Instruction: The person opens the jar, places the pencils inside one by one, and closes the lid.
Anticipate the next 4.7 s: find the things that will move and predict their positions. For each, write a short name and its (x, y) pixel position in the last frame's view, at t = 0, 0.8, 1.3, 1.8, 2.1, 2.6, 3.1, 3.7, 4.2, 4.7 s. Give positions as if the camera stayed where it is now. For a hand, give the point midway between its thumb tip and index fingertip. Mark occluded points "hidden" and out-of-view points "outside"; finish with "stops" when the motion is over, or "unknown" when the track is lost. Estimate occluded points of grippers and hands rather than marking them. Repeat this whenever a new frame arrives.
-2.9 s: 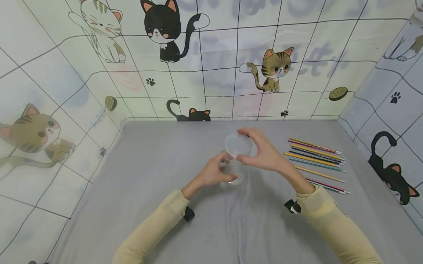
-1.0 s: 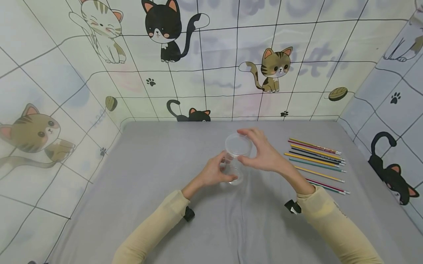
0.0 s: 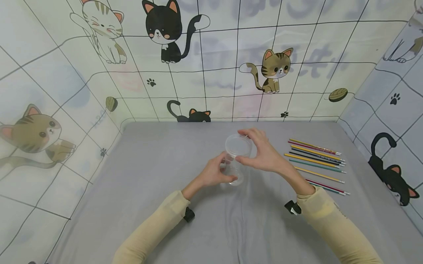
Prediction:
clear round plastic lid: (239, 144) (240, 144) (241, 144) (246, 145) (252, 147) (260, 151) (267, 157) (267, 169) (263, 182) (257, 195)
right hand: (240, 146) (242, 144) (243, 143) (247, 144) (252, 146) (261, 150) (267, 157) (268, 170) (264, 182) (258, 196)

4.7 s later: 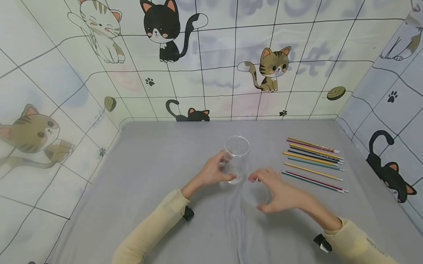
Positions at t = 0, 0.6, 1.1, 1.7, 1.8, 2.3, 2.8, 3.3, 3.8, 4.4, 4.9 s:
clear round plastic lid: (256, 194) (252, 206) (251, 209) (251, 213) stops
right hand: (257, 194) (254, 205) (253, 209) (252, 213) (252, 214) (253, 215) (252, 214) (259, 190) (271, 179) (280, 174) (289, 171)

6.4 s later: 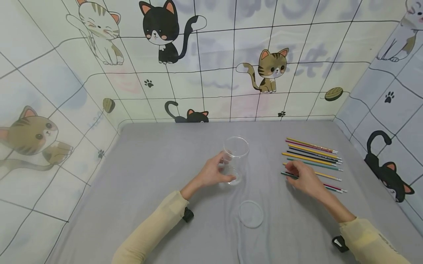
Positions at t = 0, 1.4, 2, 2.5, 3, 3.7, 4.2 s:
teal pencil: (295, 177) (307, 176) (300, 163) (288, 156) (283, 150) (271, 132) (261, 119)
right hand: (290, 174) (291, 168) (286, 143) (280, 131) (276, 122) (270, 103) (264, 89)

